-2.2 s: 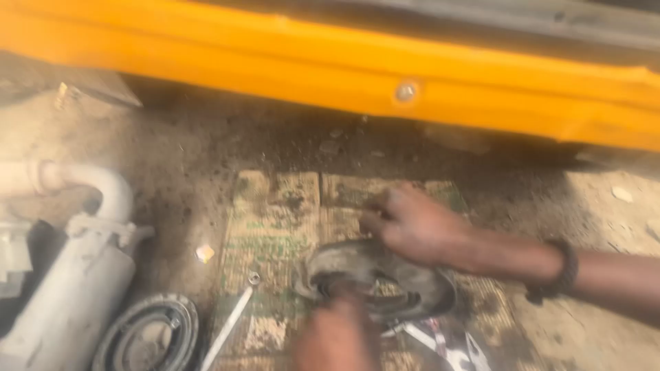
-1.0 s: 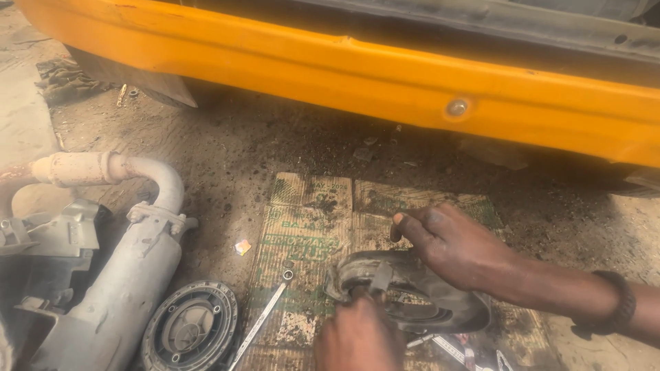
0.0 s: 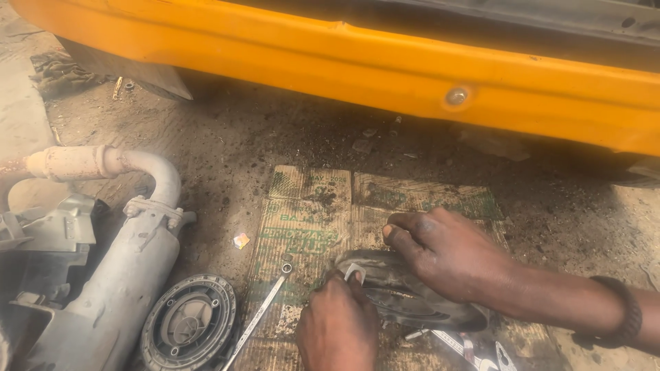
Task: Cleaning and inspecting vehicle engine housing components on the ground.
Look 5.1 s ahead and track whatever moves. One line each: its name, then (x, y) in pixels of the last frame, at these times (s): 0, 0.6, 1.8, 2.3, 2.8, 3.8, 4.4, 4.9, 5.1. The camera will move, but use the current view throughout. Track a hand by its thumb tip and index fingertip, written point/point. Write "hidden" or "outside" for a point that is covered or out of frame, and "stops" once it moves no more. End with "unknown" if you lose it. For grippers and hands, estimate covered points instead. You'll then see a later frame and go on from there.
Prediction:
dark plastic fan housing cover: (407, 292) (404, 289) (406, 287) (410, 277) (417, 273) (412, 279) (389, 293) (410, 283) (422, 277)
flat metal scraper blade: (354, 274) (371, 279) hidden hidden hidden (422, 255) (431, 272) (423, 254) (421, 253)
left hand: (352, 284)/(337, 276) (366, 281)/(358, 288) (387, 298)/(371, 286) (404, 284)/(381, 279) unknown
right hand: (392, 232)/(394, 231) (387, 234)/(388, 226) (401, 219)/(396, 216) (411, 204)/(402, 221) (436, 198)/(411, 223) (412, 182)/(399, 226) (404, 216)/(388, 233) (454, 285)/(437, 240) (474, 299)/(456, 231)

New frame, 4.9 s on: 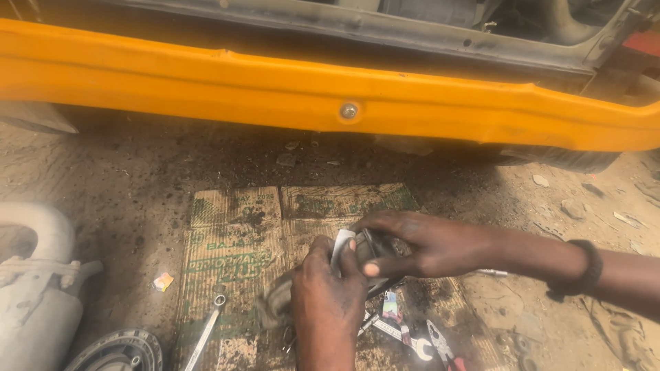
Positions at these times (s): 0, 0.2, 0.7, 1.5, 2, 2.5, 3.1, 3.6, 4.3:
dark plastic fan housing cover: (332, 278) (345, 269) (335, 282) (337, 283) (349, 266) (337, 262) (331, 271) (331, 267) (319, 261)
flat metal scraper blade: (341, 248) (338, 248) (370, 258) (373, 256) (338, 244) (291, 273) hidden hidden (267, 250)
left hand: (348, 248)/(342, 254) (341, 249)/(325, 242) (367, 276)/(354, 263) (384, 288)/(347, 263) (337, 257)/(327, 250) (293, 279)/(290, 263) (292, 248)/(321, 235) (263, 245)/(308, 231) (271, 268)/(264, 264)
right hand: (368, 272)/(353, 232) (390, 280)/(370, 220) (396, 290)/(373, 234) (414, 286)/(383, 239) (400, 246)/(362, 209) (388, 234)/(352, 205) (362, 222)/(325, 192) (361, 217)/(303, 190) (342, 256)/(338, 200)

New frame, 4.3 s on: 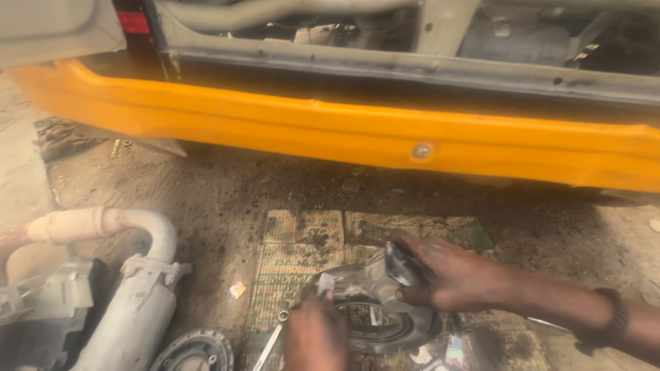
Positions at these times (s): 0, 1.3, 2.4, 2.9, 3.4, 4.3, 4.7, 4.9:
dark plastic fan housing cover: (373, 304) (405, 298) (404, 323) (399, 323) (401, 309) (396, 321) stops
flat metal scraper blade: (325, 285) (371, 306) hidden hidden (338, 299) (340, 330) (376, 293) (379, 296)
left hand: (327, 303)/(321, 298) (367, 318)/(358, 304) (332, 331)/(329, 316) (334, 316)/(336, 319) (336, 315)/(338, 308) (344, 298)/(344, 313) (371, 303)/(369, 307) (349, 306)/(347, 315)
right hand: (396, 303)/(395, 244) (412, 286)/(405, 242) (404, 324)/(387, 274) (401, 320)/(382, 276) (407, 307)/(388, 264) (405, 314)/(373, 267) (401, 311)/(378, 273) (413, 316)/(385, 271)

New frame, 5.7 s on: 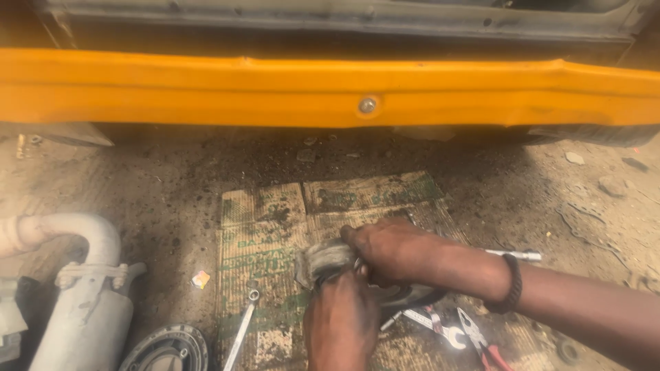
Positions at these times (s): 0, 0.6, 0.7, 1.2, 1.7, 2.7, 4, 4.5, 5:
dark plastic fan housing cover: (366, 276) (386, 268) (385, 271) (386, 268) (382, 269) (405, 254) (408, 252) (404, 250) (403, 250)
flat metal scraper blade: (358, 266) (276, 262) (298, 257) (312, 259) (307, 255) hidden hidden hidden hidden
left hand: (356, 271)/(358, 287) (265, 279)/(273, 275) (283, 277)/(291, 269) (316, 295)/(308, 281) (316, 287)/(307, 278) (347, 310)/(345, 302) (359, 285)/(362, 278) (352, 278)/(361, 282) (354, 286)/(356, 282)
right hand: (379, 269)/(347, 236) (382, 271)/(366, 217) (381, 275)/(367, 221) (382, 273)/(368, 224) (382, 272)/(362, 224) (401, 249)/(392, 202) (403, 244)/(404, 200) stops

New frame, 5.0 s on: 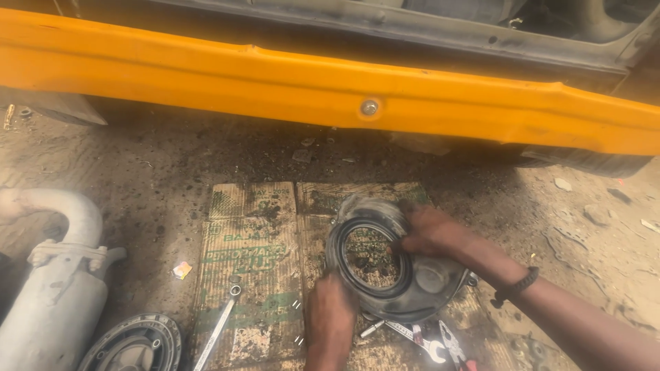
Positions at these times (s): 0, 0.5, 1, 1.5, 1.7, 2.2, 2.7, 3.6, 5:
dark plastic fan housing cover: (394, 260) (392, 256) (392, 260) (393, 259) (392, 260) (395, 256) (400, 260) hidden (369, 269)
flat metal scraper blade: hidden hidden hidden hidden hidden hidden hidden (295, 271) (363, 265)
left hand: (342, 291)/(344, 288) (350, 308)/(354, 313) (350, 325)/(348, 313) (352, 313)/(357, 307) (354, 315)/(357, 309) (351, 295)/(357, 296) (395, 320)/(390, 319) (316, 271)/(299, 264) (347, 268)/(329, 261)

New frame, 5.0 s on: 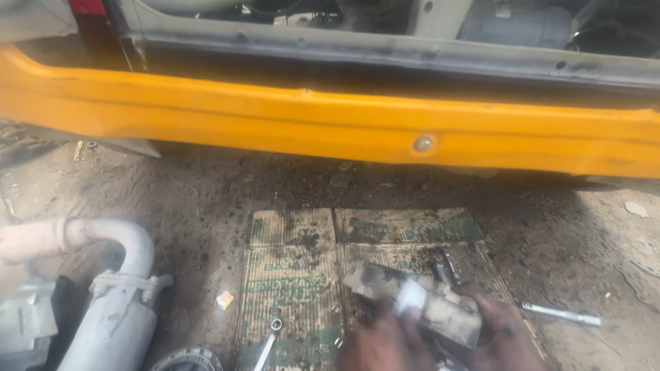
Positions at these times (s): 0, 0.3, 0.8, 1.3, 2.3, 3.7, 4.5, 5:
dark plastic fan housing cover: (415, 301) (414, 298) (409, 299) (420, 299) (409, 294) (410, 301) (408, 286) (383, 279)
flat metal scraper blade: (409, 299) (362, 280) (350, 272) (357, 267) (420, 283) (370, 261) (452, 335) (341, 271)
left hand: (392, 301)/(372, 292) (366, 292)/(356, 296) (358, 288)/(345, 284) (353, 284)/(342, 282) (410, 298)/(396, 289) (370, 281)/(363, 278) (410, 328)/(414, 320) (340, 289)/(337, 282)
right hand: (428, 328)/(435, 295) (434, 328)/(446, 283) (436, 329)/(440, 289) (446, 337)/(452, 294) (429, 335)/(433, 285) (419, 330)/(425, 278) (427, 324)/(433, 281) (401, 301)/(409, 260)

